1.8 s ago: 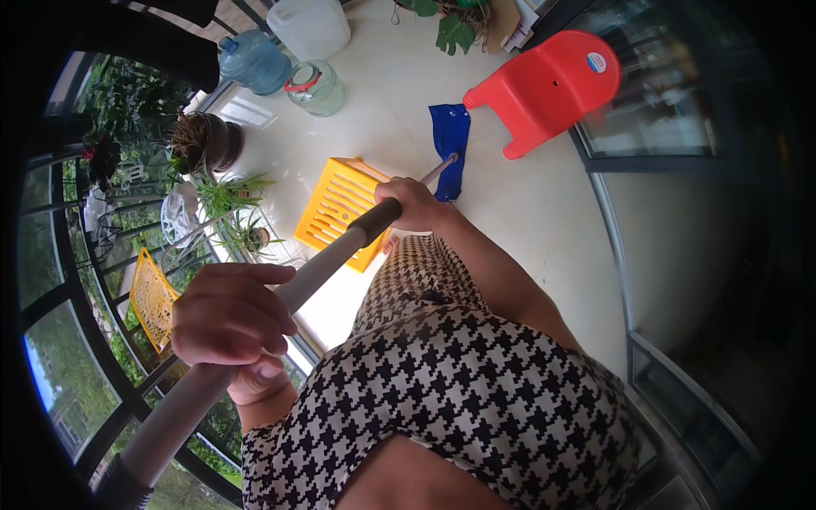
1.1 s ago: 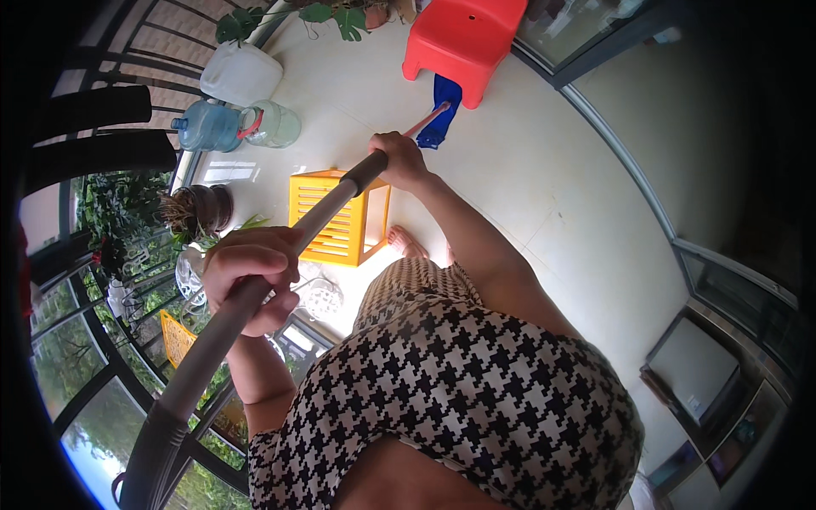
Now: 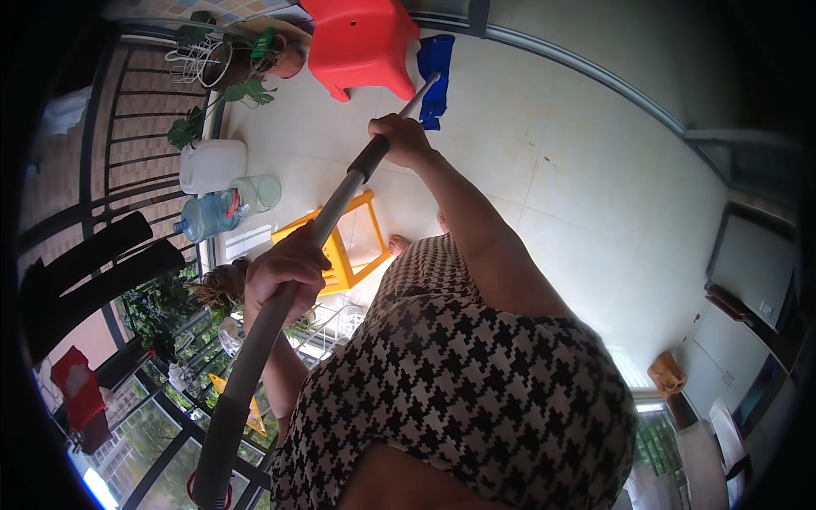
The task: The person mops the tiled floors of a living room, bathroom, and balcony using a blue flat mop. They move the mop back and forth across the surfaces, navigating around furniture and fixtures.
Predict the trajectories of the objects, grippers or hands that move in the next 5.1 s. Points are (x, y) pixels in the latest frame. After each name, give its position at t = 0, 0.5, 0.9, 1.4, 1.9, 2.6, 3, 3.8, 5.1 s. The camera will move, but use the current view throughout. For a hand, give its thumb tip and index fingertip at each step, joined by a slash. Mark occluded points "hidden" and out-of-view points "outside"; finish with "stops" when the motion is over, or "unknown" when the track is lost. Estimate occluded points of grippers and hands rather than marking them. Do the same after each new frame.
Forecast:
blue flat mop with gray handle: (369, 157) (357, 212) (311, 264) (374, 228) (325, 259) (302, 291) (353, 226) (329, 234) (390, 159)
left hand: (327, 277)/(313, 275) (269, 329)/(253, 319) (235, 421)/(221, 399) (278, 328)/(267, 314) (211, 405)/(194, 361) (218, 423)/(203, 409) (263, 342)/(256, 331) (243, 437)/(236, 396) (297, 223)/(279, 233)
right hand: (378, 142)/(377, 140) (373, 192)/(376, 190) (325, 248)/(326, 240) (388, 214)/(391, 207) (346, 252)/(348, 241) (325, 278)/(326, 268) (375, 212)/(375, 203) (350, 223)/(350, 214) (403, 162)/(405, 153)

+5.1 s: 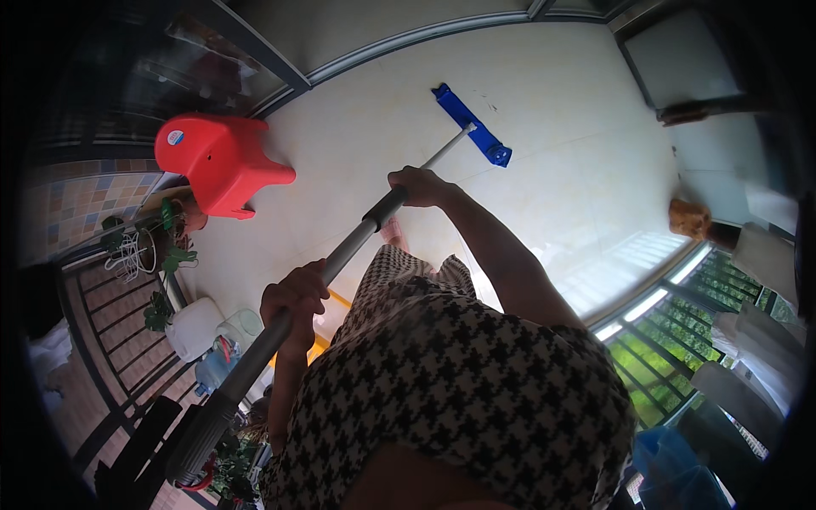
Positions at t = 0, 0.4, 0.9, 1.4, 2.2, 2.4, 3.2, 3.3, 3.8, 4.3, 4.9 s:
blue flat mop with gray handle: (385, 208) (433, 180) (468, 139) (479, 114) (418, 146) (353, 214) (394, 173) (421, 151) (410, 151) (358, 183) (359, 171)
left hand: (312, 294)/(298, 303) (387, 246)/(372, 251) (435, 172)/(420, 172) (437, 130)/(424, 131) (298, 232)/(294, 226) (279, 453)/(266, 414) (400, 309)/(375, 290) (423, 247)/(394, 239) (328, 197)/(323, 210) (310, 305)/(323, 306) (378, 252)/(351, 267)
right hand: (399, 200)/(399, 190) (436, 175)/(436, 169) (464, 142)/(467, 138) (478, 118)/(477, 117) (421, 159)/(417, 150) (361, 220)/(354, 208) (390, 177)/(389, 169) (416, 155)/(417, 149) (426, 158)/(415, 152) (368, 177)/(359, 181) (354, 172)/(352, 169)

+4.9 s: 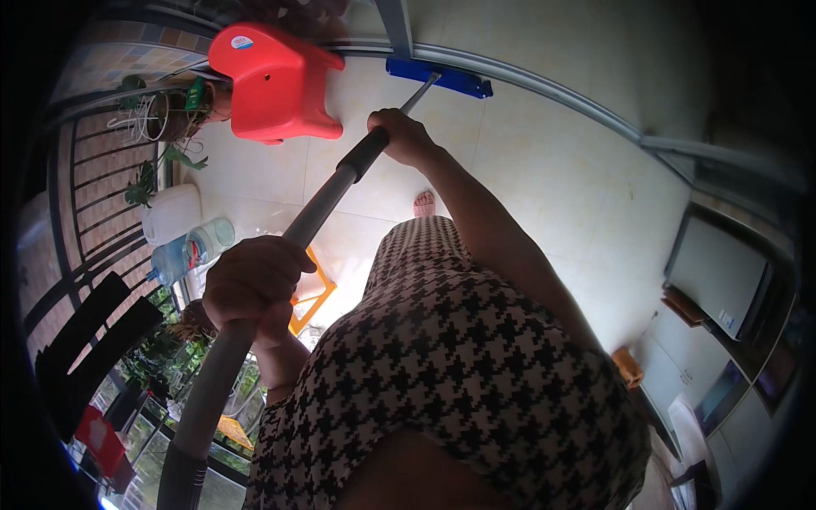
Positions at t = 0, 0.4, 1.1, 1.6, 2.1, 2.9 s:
blue flat mop with gray handle: (363, 153) (377, 155) (376, 155) (434, 148) (522, 133) (529, 106)
left hand: (295, 312)/(265, 304) (270, 267)/(246, 264) (254, 277)/(254, 297) (320, 265)/(306, 258) (437, 194)/(422, 197) (394, 121)/(366, 117)
right hand: (375, 136)/(375, 132) (403, 136)/(402, 135) (396, 137)/(391, 137) (445, 135)/(441, 131) (525, 121)/(525, 118) (506, 113)/(517, 106)

